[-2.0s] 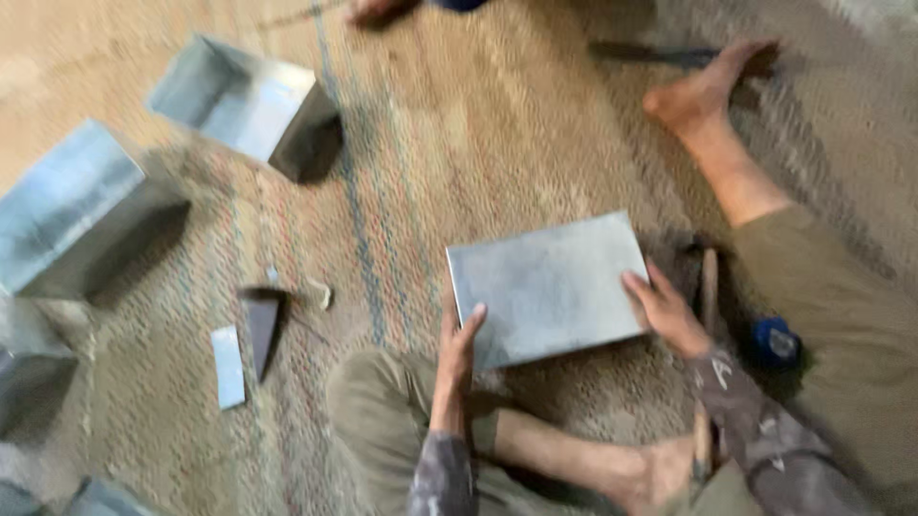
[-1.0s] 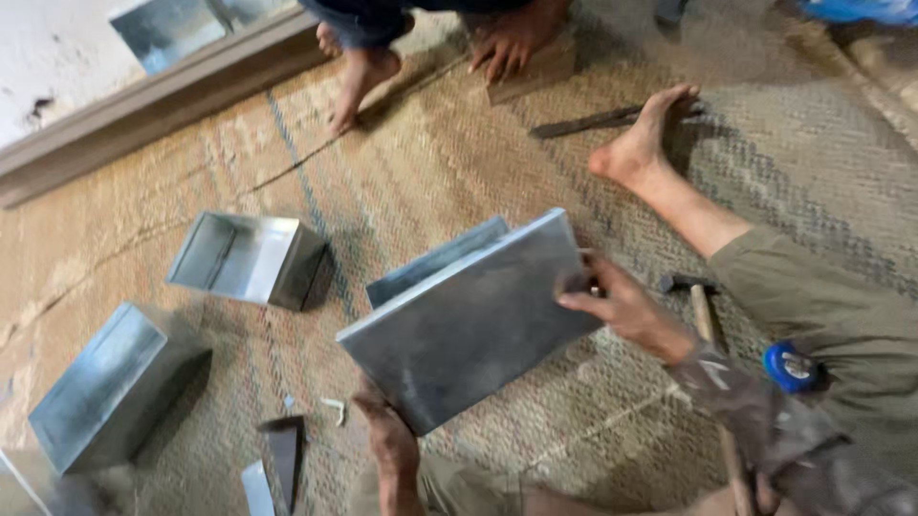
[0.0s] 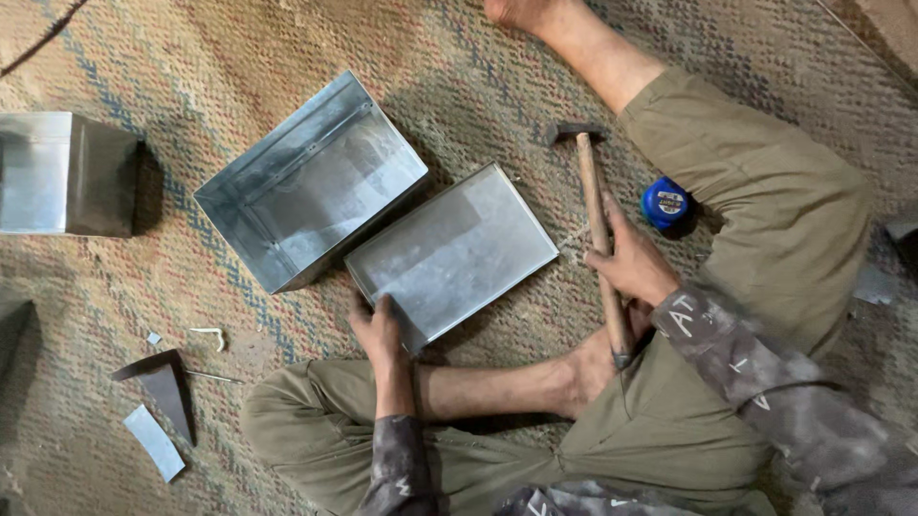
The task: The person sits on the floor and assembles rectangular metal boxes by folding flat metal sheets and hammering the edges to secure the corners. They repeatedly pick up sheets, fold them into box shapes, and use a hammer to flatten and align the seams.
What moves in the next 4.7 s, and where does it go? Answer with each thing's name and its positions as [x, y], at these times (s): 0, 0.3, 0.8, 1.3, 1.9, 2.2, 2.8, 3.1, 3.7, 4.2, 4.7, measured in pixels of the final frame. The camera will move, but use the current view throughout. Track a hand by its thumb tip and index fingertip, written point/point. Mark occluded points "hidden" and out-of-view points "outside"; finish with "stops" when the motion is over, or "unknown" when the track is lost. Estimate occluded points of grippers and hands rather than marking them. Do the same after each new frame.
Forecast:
flat rectangular metal lid: [452, 258] [453, 255] [456, 265] [452, 264] [449, 264] [449, 263] [444, 266] [440, 267] [436, 265] [445, 263] [467, 247]
wooden-handled hammer: [601, 244] [624, 260] [598, 227] [599, 232] [624, 244] [634, 259] [619, 317] [631, 324] [629, 343] [631, 320] [633, 306]
left hand: [387, 299]/[363, 277] [457, 282]/[424, 237] [525, 284]/[473, 204] [527, 283]/[471, 206] [525, 280]/[468, 205] [525, 280]/[468, 206] [527, 280]/[463, 205] [524, 282]/[461, 206] [525, 280]/[460, 202] [517, 277]/[471, 218] [532, 262]/[526, 256]
right hand: [587, 250]/[609, 189] [629, 297]/[621, 272] [615, 287]/[621, 248] [609, 311]/[607, 272] [631, 332]/[630, 295] [642, 339]/[640, 301] [654, 377]/[649, 338] [667, 393]/[662, 351] [670, 423]/[663, 379] [653, 374]/[647, 333] [651, 357]/[651, 313]

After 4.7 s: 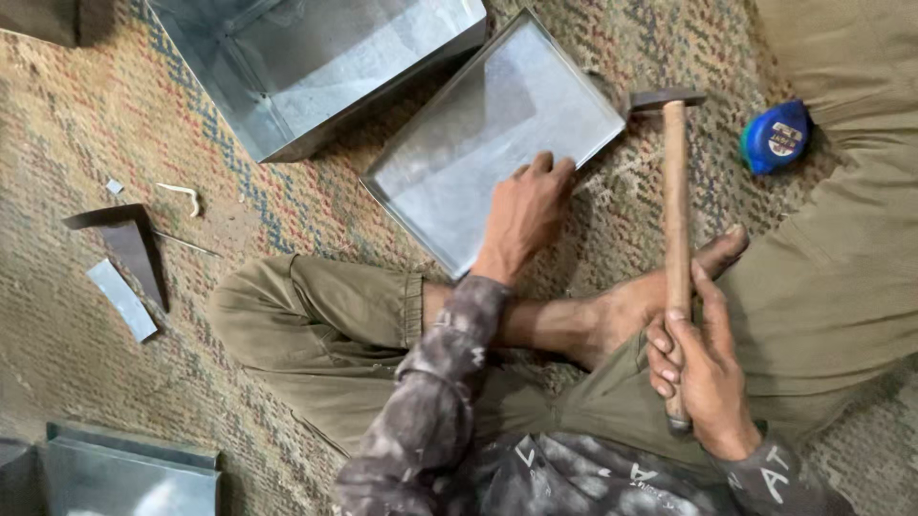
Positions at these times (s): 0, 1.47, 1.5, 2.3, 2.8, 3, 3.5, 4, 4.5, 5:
flat rectangular metal lid: [493, 143] [491, 180] [486, 177] [480, 169] [476, 168] [476, 166] [473, 165] [469, 164] stops
wooden-handled hammer: [677, 255] [702, 251] [701, 252] [697, 178] [651, 189] [681, 179] [680, 212] [673, 249] [685, 291] [687, 300]
left hand: [567, 177]/[561, 169] [396, 195]/[373, 181] [389, 200]/[362, 182] [547, 225]/[511, 118] [545, 222]/[507, 116] [548, 219]/[506, 111] [547, 218]/[500, 110] [546, 216]/[496, 109] [549, 212]/[495, 105] [549, 208]/[493, 102]
right hand: [679, 315]/[692, 266] [673, 335]/[700, 289] [672, 335]/[698, 288] [681, 269]/[694, 219] [656, 257]/[659, 216] [670, 268]/[678, 226] [676, 300]/[681, 258] [691, 329]/[690, 284] [709, 372]/[709, 326] [707, 377]/[707, 334]

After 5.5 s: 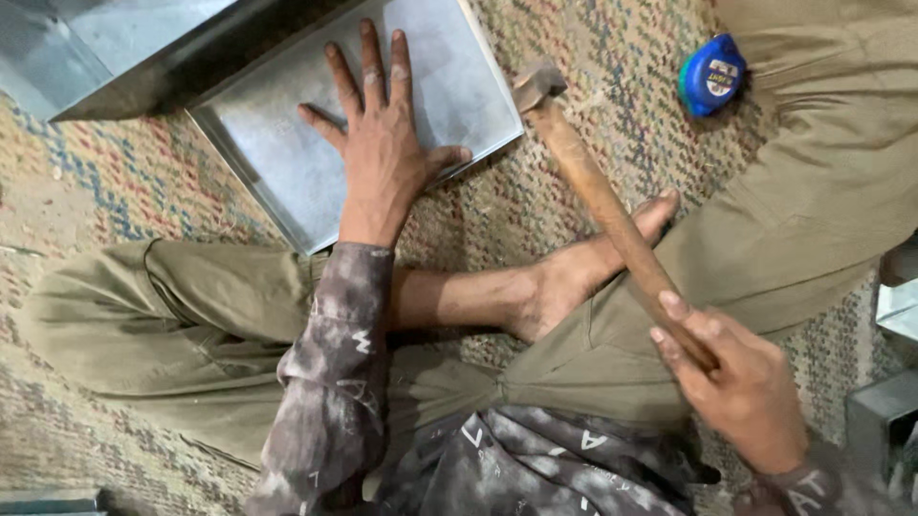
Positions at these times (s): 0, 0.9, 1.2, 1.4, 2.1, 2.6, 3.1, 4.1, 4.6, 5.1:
flat rectangular metal lid: [359, 107] [370, 110] [369, 100] [371, 100] [466, 125] outside outside [312, 45] [299, 58] [310, 42]
wooden-handled hammer: [631, 244] [681, 194] [673, 241] [647, 273] stops
left hand: [468, 157]/[392, 33] [480, 142]/[408, 27] [428, 186]/[393, 132] [406, 205]/[406, 175] [399, 188]/[409, 132] outside outside outside/[113, 10] [55, 6]/[107, 40] [119, 102]/[131, 124]
right hand: [656, 341]/[669, 287] [731, 295]/[732, 243] [696, 289]/[709, 239] [639, 213]/[647, 150] [569, 107]/outside outside outside [437, 18]/outside [424, 26]/outside [447, 3]/outside

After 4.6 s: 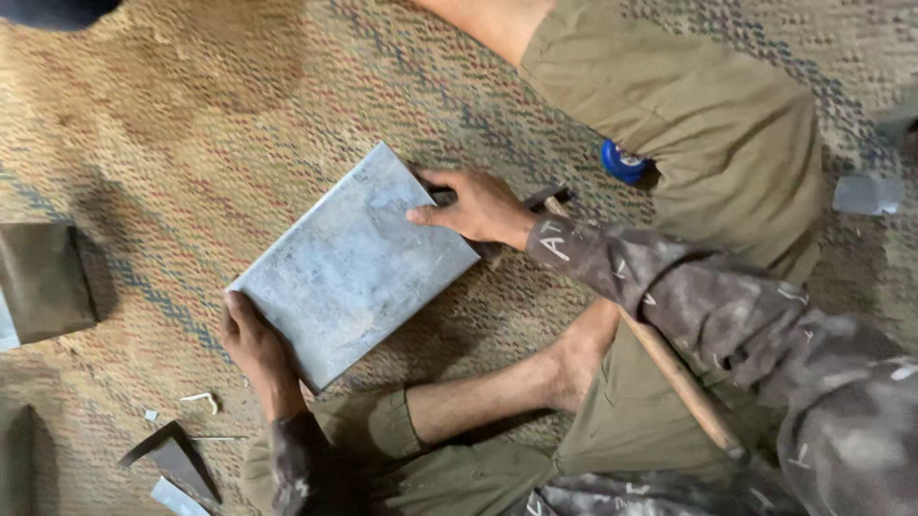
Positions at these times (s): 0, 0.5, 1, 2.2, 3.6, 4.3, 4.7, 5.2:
flat rectangular metal lid: [353, 267] [355, 256] [352, 268] [347, 297] [400, 356] [389, 370] stops
deep rectangular metal box: hidden hidden hidden [416, 246] [412, 231] [423, 240] [426, 267] [425, 283]
wooden-handled hammer: [641, 327] [641, 327] [631, 310] [605, 325] [554, 263] [614, 323] [636, 407] [633, 413]
left hand: [233, 298]/[258, 301] [269, 335]/[277, 343] [354, 198]/[329, 178] [327, 202]/[326, 214] [344, 274]/[357, 279] [338, 285]/[349, 288] [335, 297]/[343, 309] [654, 323]/[654, 311]
right hand: [413, 221]/[423, 176] [422, 200]/[424, 174] [571, 309]/[550, 229] [574, 306]/[559, 289] [565, 306]/[548, 275] [620, 372]/[610, 351] [671, 420]/[656, 392] [681, 448]/[667, 424]

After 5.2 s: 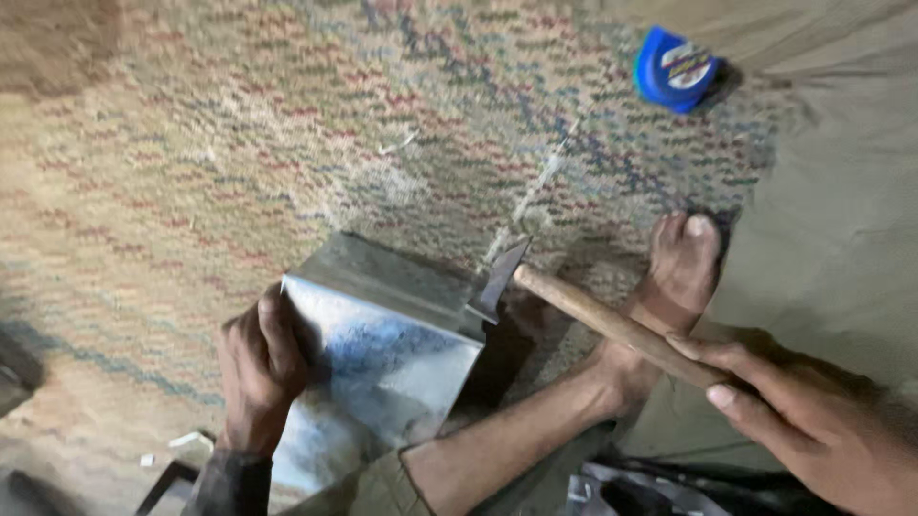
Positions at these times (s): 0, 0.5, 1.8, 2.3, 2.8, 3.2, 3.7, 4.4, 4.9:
flat rectangular metal lid: [373, 387] [371, 373] [266, 346] [378, 330] [370, 378] [399, 377] [392, 380] [386, 383] [375, 389]
deep rectangular metal box: [390, 284] [394, 279] [346, 306] [388, 234] [388, 271] [413, 284] [411, 287] [401, 292] [394, 299]
wooden-handled hammer: [660, 353] [629, 298] [653, 265] [685, 241] [666, 294] [506, 299] [525, 260] [558, 277] [591, 292]
left hand: [699, 278]/[698, 258] [684, 240]/[675, 258] [687, 229]/[671, 188] [687, 221]/[687, 185] [415, 292]/[400, 230] [351, 328]/[330, 279] [344, 330]/[330, 281] [327, 340]/[320, 299] [317, 344]/[312, 305]
right hand: [721, 399]/[701, 364] [668, 341]/[647, 306] [667, 296]/[654, 251] [699, 278]/[683, 227] [692, 348]/[677, 282] [560, 325]/[539, 272] [533, 301]/[512, 252] [581, 304]/[564, 270] [642, 339]/[623, 290]

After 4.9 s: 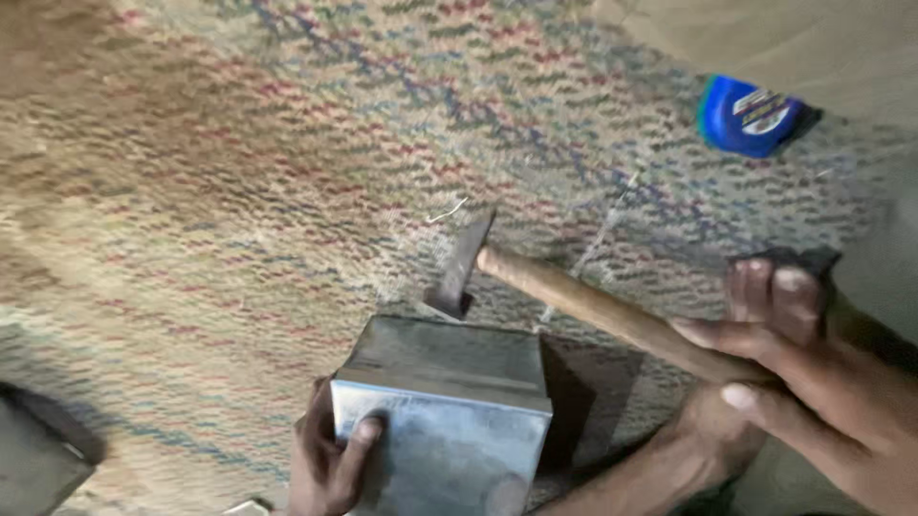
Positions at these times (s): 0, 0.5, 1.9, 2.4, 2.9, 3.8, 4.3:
flat rectangular metal lid: [438, 462] [427, 469] [419, 471] [443, 453] [444, 442] [453, 440] [457, 438]
deep rectangular metal box: [448, 358] [435, 361] [430, 356] [452, 348] [458, 342] [482, 349] [484, 348]
wooden-handled hammer: [667, 341] [730, 411] [715, 445] [578, 345] [564, 316] [586, 303] [520, 234]
left hand: [373, 416]/[363, 372] [368, 415]/[360, 382] [362, 414]/[355, 383] [384, 400]/[371, 358] [390, 396]/[372, 346] [397, 392]/[374, 336] [407, 393]/[381, 338]
right hand: [738, 396]/[705, 338] [809, 475]/[777, 421] [775, 496]/[745, 433] [610, 389]/[587, 341] [579, 347]/[547, 302] [607, 308]/[580, 268] [555, 231]/[507, 206]

